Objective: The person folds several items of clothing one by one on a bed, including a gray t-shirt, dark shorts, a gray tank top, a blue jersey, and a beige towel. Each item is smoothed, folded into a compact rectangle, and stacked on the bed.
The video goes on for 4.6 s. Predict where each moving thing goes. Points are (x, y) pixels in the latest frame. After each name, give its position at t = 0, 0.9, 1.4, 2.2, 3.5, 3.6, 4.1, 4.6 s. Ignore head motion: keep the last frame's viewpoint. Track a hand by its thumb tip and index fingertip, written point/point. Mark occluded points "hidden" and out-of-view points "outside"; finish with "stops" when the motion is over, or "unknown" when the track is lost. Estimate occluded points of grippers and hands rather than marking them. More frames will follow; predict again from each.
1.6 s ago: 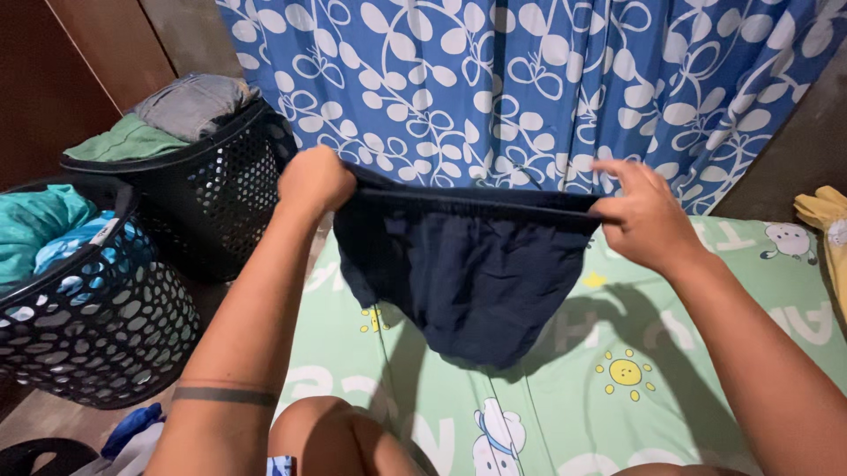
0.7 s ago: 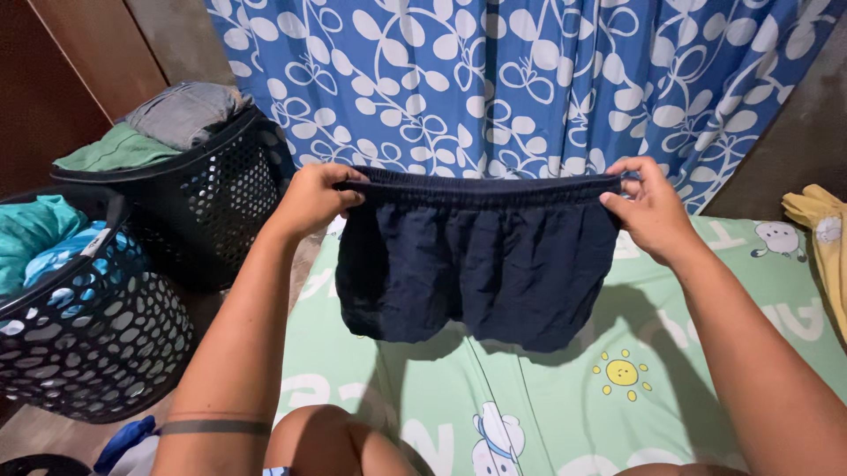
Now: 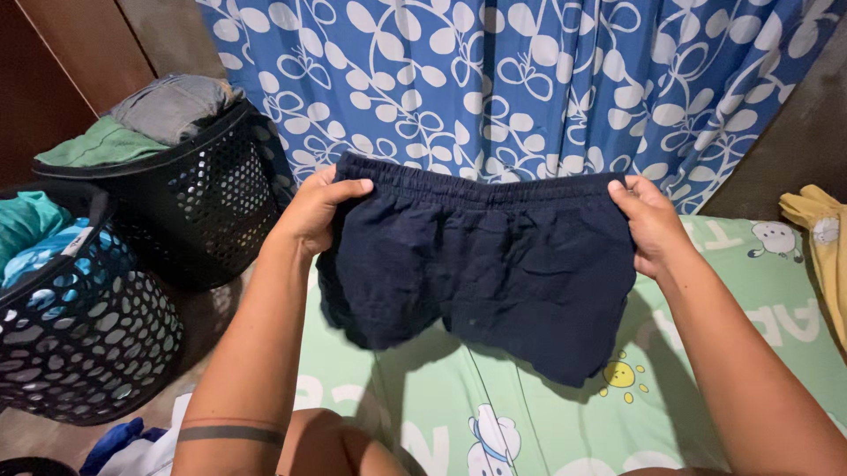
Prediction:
navy blue shorts: (479, 264) (463, 260) (479, 311) (463, 272) (495, 276) (494, 266) (500, 309) (490, 268)
left hand: (366, 185)/(374, 175) (365, 190)/(353, 177) (401, 190)/(404, 199) (451, 209)/(452, 189) (367, 206)/(376, 188) (357, 207)/(365, 191) (500, 184)/(514, 170) (487, 185)/(507, 180)
right hand: (613, 184)/(608, 186) (597, 216)/(584, 211) (575, 217)/(577, 214) (530, 237)/(554, 191) (643, 228)/(635, 199) (662, 215)/(663, 213) (542, 153)/(543, 167) (531, 195)/(549, 175)

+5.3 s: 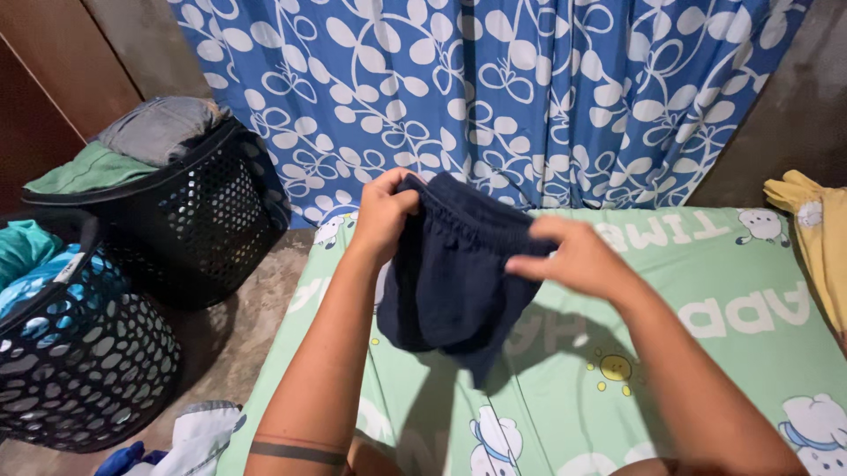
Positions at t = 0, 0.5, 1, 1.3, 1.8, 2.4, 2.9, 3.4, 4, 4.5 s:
navy blue shorts: (461, 274) (512, 293) (531, 255) (533, 239) (521, 323) (512, 335) (492, 324) (487, 325) (490, 324) (495, 351)
left hand: (418, 200)/(425, 189) (420, 235)/(447, 217) (474, 217)/(481, 204) (471, 262)/(481, 256) (459, 365)/(468, 357) (545, 412)/(532, 382) (479, 367)/(483, 359) (492, 375)/(498, 356) (470, 414)/(483, 363) (466, 411)/(480, 387)
right hand: (517, 269)/(531, 249) (563, 242)/(541, 228) (577, 236)/(581, 216) (585, 282)/(567, 260) (551, 392)/(538, 374) (582, 326)/(553, 306) (531, 283)/(521, 275) (497, 317)/(495, 297) (511, 402)/(488, 355) (516, 401)/(500, 387)

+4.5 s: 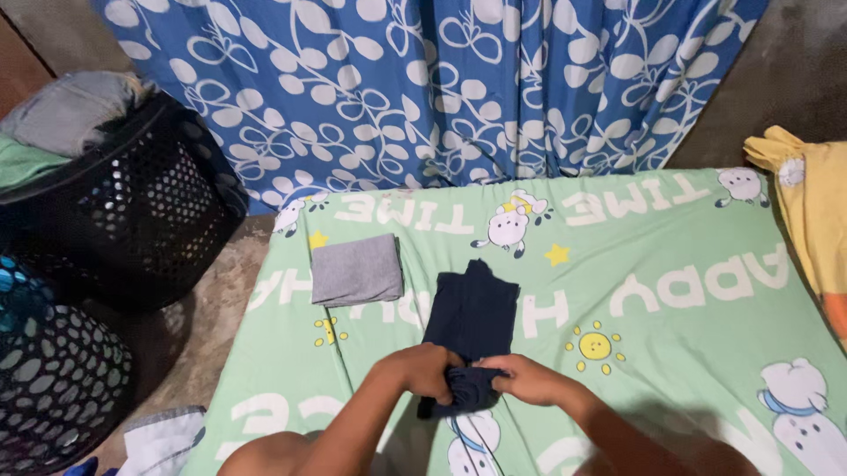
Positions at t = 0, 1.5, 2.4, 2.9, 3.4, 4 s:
navy blue shorts: (471, 337) (478, 313) (477, 307) (381, 244) (351, 251) (357, 265)
left hand: (442, 404)/(457, 377) (479, 329)/(468, 301) (461, 308)/(457, 302) (359, 235)/(352, 238) (337, 253)/(324, 245) (306, 286)/(292, 267)
right hand: (496, 385)/(480, 372) (505, 290)/(516, 284) (502, 298)/(519, 296) (421, 240)/(429, 226) (379, 257)/(379, 232) (313, 288)/(299, 266)

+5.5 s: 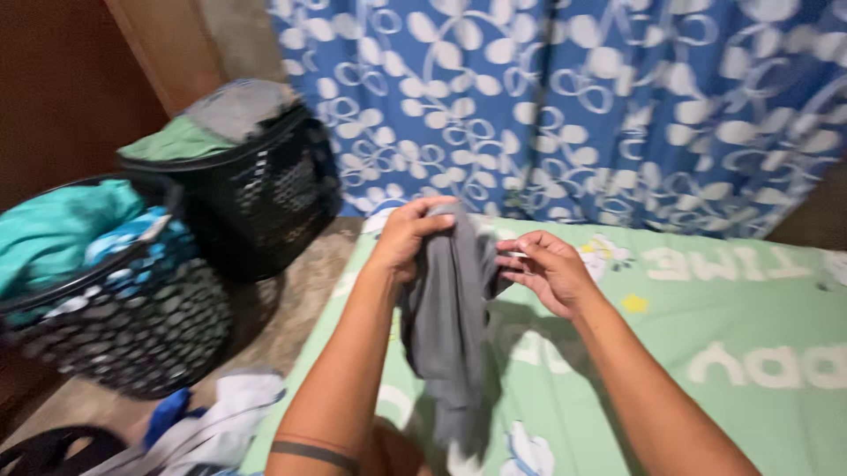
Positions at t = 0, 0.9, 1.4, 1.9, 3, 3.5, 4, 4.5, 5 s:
gray shirt: (450, 317) (564, 285) (574, 319) (594, 305) (540, 288) (497, 355) (493, 335) (562, 301) (498, 294)
left hand: (452, 219)/(455, 201) (469, 188)/(472, 147) (487, 185)/(492, 167) (454, 176)/(467, 180) (490, 158)/(478, 152) (410, 351)/(407, 355) (529, 394)/(504, 362) (548, 183)/(555, 179) (438, 145)/(435, 146)
right hand: (527, 244)/(522, 244) (619, 260)/(590, 260) (655, 238)/(631, 248) (695, 202)/(661, 209) (595, 280)/(590, 274) (588, 377)/(600, 387) (600, 283)/(597, 283) (612, 206)/(609, 208) (521, 314)/(513, 296)

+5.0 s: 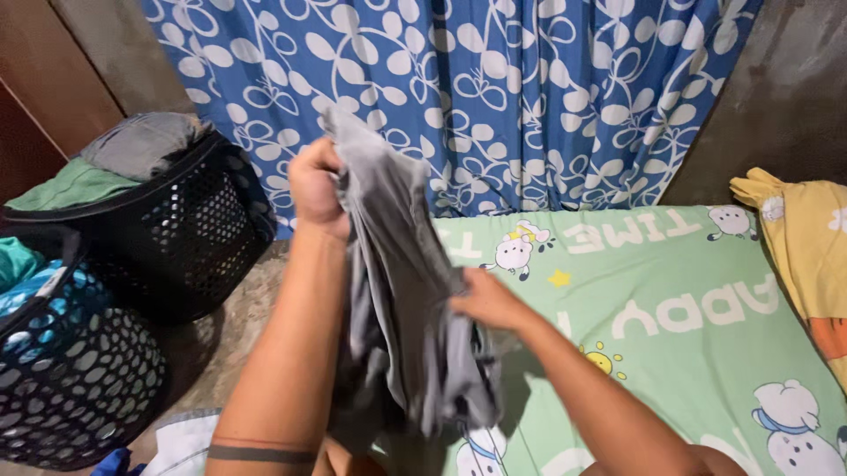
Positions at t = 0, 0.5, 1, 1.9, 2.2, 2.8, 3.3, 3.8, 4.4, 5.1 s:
gray shirt: (404, 284) (456, 259) (467, 270) (495, 295) (470, 307) (462, 299) (461, 295) (464, 205) (461, 201) (502, 251)
left hand: (341, 154)/(337, 156) (293, 185)/(290, 161) (316, 181)/(293, 177) (392, 181)/(401, 189) (471, 202)/(465, 203) (476, 213)/(466, 189) (435, 240)/(448, 225) (380, 97)/(386, 91) (383, 86)/(391, 71) (436, 161)/(434, 164)
right hand: (453, 304)/(445, 289) (575, 205)/(571, 193) (635, 170)/(613, 163) (591, 179)/(572, 191) (494, 201)/(493, 209) (503, 193)/(487, 200) (507, 221)/(504, 209) (520, 171)/(524, 139) (559, 124)/(558, 103) (575, 165)/(550, 161)

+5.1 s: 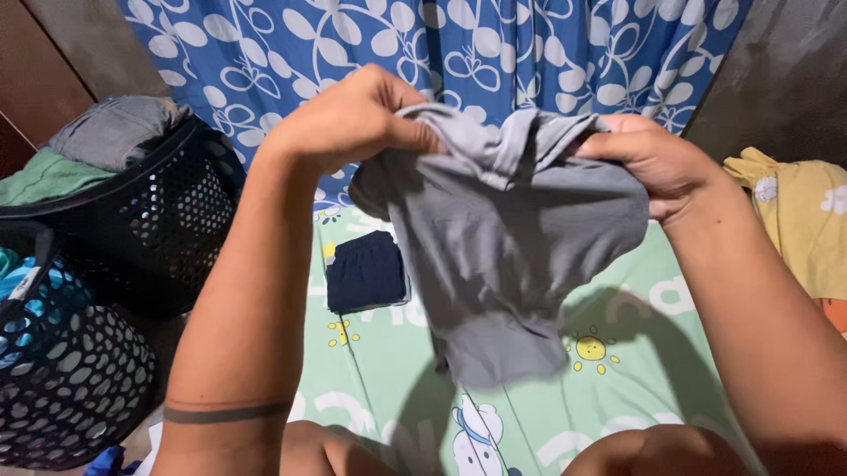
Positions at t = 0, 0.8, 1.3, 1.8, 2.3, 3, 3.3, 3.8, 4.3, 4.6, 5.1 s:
gray shirt: (500, 238) (483, 123) (470, 295) (474, 350) (473, 323) (465, 303) (465, 305) (465, 305) (472, 332) (474, 328) (469, 324)
left hand: (430, 143)/(429, 146) (417, 54)/(419, 32) (429, 362)/(427, 360) (431, 450)/(425, 449) (437, 305)/(422, 310) (462, 301)/(451, 280) (453, 333)/(427, 307) (432, 354)/(435, 334) (433, 384)/(430, 383) (420, 344)/(417, 351) (417, 319)/(412, 324)
right hand: (576, 147)/(550, 143) (574, 85)/(570, 53) (520, 373)/(525, 368) (542, 450)/(547, 447) (516, 304)/(524, 307) (475, 314)/(473, 289) (486, 341)/(494, 311) (509, 359)/(490, 337) (536, 379)/(522, 366) (525, 334)/(523, 333) (526, 321)/(529, 321)

